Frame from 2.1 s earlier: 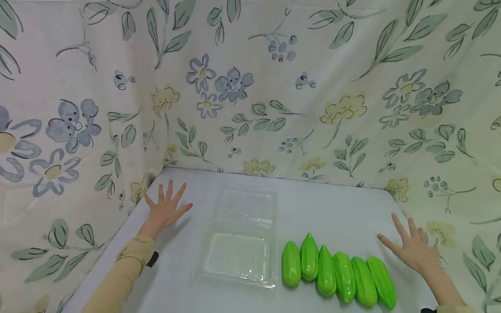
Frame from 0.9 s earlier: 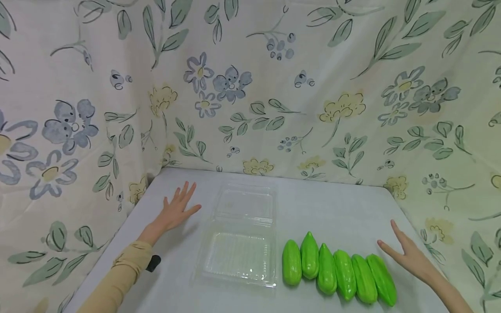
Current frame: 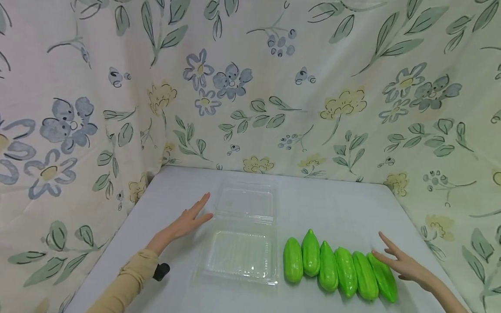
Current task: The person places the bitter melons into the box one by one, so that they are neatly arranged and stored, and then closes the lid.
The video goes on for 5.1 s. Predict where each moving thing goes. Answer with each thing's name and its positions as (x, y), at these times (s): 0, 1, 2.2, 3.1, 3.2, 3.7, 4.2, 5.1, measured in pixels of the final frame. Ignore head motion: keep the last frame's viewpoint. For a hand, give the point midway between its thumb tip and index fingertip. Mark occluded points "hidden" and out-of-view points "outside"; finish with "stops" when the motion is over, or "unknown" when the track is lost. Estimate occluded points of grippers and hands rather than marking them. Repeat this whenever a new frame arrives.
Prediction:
green bitter melon: (383, 277) (383, 277) (383, 276) (382, 264) (382, 264) (377, 255) (371, 248) (353, 240)
left hand: (209, 204) (216, 213) (219, 218) stops
right hand: (380, 244) (374, 257) (374, 257) (380, 246) (380, 245) (379, 236) (375, 232) (357, 225)

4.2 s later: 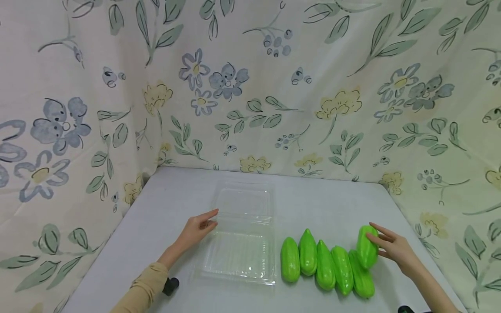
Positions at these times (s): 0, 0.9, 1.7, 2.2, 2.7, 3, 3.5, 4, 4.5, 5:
green bitter melon: (367, 247) (349, 239) (335, 236) (324, 234) (312, 232) (305, 232) (292, 233) (280, 234) (269, 235) (257, 236)
right hand: (371, 231) (353, 224) (339, 220) (328, 218) (316, 216) (310, 215) (296, 216) (284, 218) (272, 220) (262, 221)

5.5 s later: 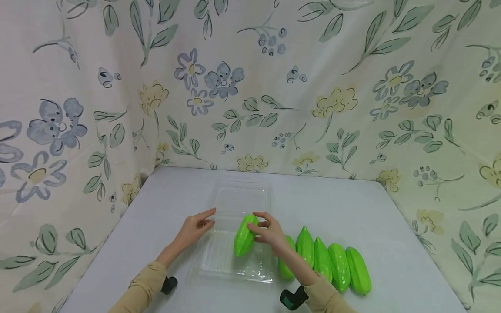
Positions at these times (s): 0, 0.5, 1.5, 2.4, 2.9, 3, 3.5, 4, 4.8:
green bitter melon: (245, 236) (236, 236) (221, 242) (213, 246) stops
right hand: (249, 220) (240, 221) (222, 226) (216, 230) stops

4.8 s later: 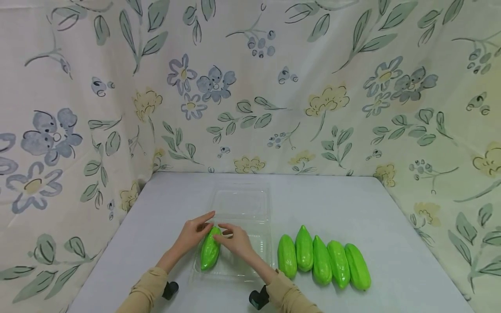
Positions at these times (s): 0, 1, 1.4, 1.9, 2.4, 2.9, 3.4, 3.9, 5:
right hand: (215, 233) (223, 229) (229, 224) (238, 222) (248, 221) (269, 219) (284, 218) (300, 216) (331, 219)

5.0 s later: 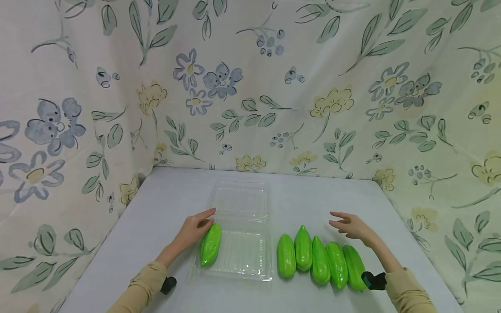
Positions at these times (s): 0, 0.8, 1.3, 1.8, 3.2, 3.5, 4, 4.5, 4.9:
green bitter melon: (355, 268) (355, 268) (355, 268) (355, 267) (355, 267) (355, 262) (355, 251) (353, 243) (350, 232)
right hand: (332, 220) (344, 244) (346, 252) (346, 252) (348, 252) (350, 246) (354, 235) (354, 227) (356, 218)

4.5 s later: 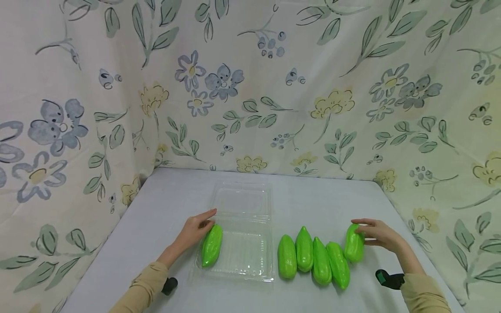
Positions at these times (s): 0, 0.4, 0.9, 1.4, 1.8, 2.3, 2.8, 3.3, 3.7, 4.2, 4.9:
green bitter melon: (354, 243) (351, 232) (346, 226) (335, 222) (326, 219) (317, 218) (307, 217) (297, 218) (286, 220) (274, 222) (260, 228)
right hand: (356, 228) (357, 219) (353, 215) (342, 210) (335, 207) (325, 206) (316, 205) (305, 205) (294, 207) (282, 209) (266, 214)

